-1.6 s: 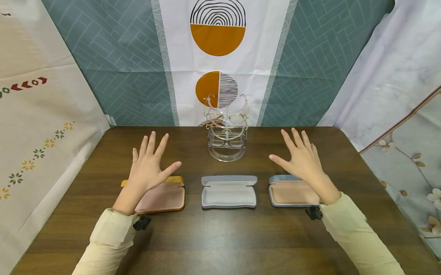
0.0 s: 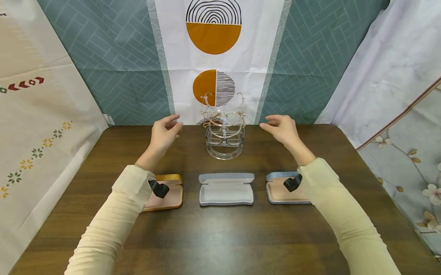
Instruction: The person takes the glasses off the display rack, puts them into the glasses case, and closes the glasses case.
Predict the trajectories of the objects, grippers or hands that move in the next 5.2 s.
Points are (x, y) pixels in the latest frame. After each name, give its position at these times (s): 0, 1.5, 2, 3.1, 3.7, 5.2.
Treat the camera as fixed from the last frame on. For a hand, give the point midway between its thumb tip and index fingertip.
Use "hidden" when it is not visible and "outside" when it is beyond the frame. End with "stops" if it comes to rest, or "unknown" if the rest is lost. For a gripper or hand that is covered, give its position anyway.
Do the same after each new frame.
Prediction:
gold wire-frame glasses: (224, 115) (224, 115) (224, 115) (224, 114) (225, 117) (225, 131)
left hand: (178, 119) (194, 108) (198, 108) (200, 108) (200, 111) (197, 124)
right hand: (261, 121) (246, 110) (244, 110) (243, 110) (245, 112) (247, 124)

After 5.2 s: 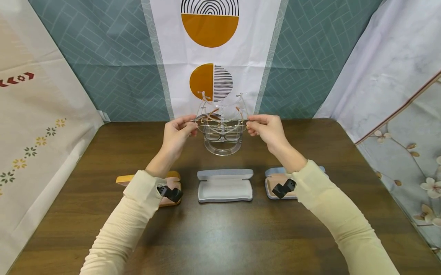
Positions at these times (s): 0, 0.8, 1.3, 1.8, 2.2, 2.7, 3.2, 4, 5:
gold wire-frame glasses: (223, 127) (224, 138) (223, 148) (223, 155) (222, 159) (223, 161) stops
left hand: (194, 120) (195, 131) (194, 140) (193, 150) (194, 155) (194, 157) (195, 158) (196, 159) (198, 161)
right hand: (245, 120) (249, 130) (249, 138) (248, 147) stops

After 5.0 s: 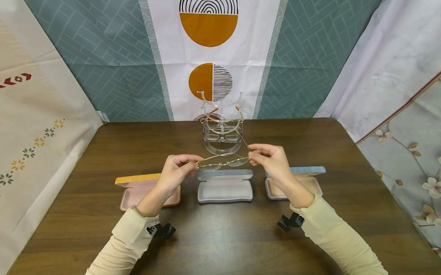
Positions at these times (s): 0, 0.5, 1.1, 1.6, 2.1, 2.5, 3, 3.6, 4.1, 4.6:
right hand: (248, 150) (249, 151) (249, 152) (247, 152) (246, 152) (245, 153) (244, 153) (243, 155) stops

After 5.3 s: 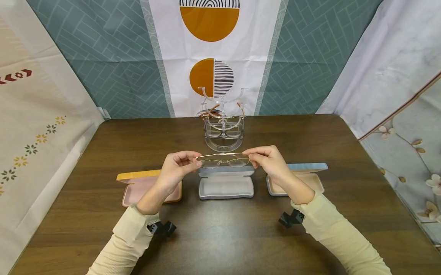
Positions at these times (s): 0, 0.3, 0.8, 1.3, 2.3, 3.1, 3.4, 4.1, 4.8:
gold wire-frame glasses: (224, 160) (224, 161) (223, 160) (222, 160) (219, 165) (201, 176) (194, 180) (181, 184) (168, 188)
left hand: (198, 160) (198, 161) (197, 159) (196, 158) (192, 162) (175, 176) (168, 179) (154, 183) (143, 186)
right hand: (244, 155) (244, 155) (242, 158) (242, 163) (238, 168) (221, 179) (214, 181) (201, 185) (190, 182)

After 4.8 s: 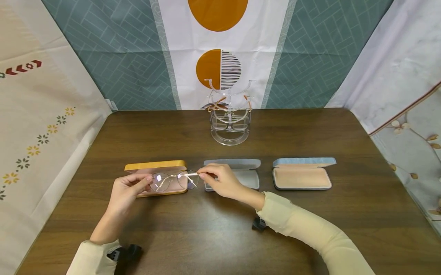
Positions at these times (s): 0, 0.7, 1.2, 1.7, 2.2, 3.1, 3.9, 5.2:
gold wire-frame glasses: (174, 180) (167, 180) (161, 182) (159, 181) (159, 180) (161, 183) (156, 182) (156, 186)
left hand: (150, 178) (139, 180) (136, 183) (134, 182) (134, 182) (135, 183) (131, 182) (118, 170)
right hand: (196, 175) (188, 177) (181, 178) (180, 176) (181, 176) (181, 178) (176, 179) (176, 166)

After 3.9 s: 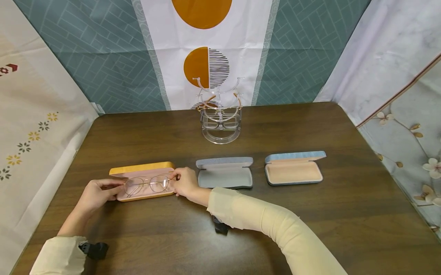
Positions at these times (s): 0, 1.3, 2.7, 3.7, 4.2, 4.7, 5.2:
left hand: (122, 186) (107, 174) (115, 175) (114, 182) (114, 183) (114, 185) (113, 187)
right hand: (168, 181) (167, 168) (166, 168) (166, 174) (167, 175) (166, 177) (166, 179)

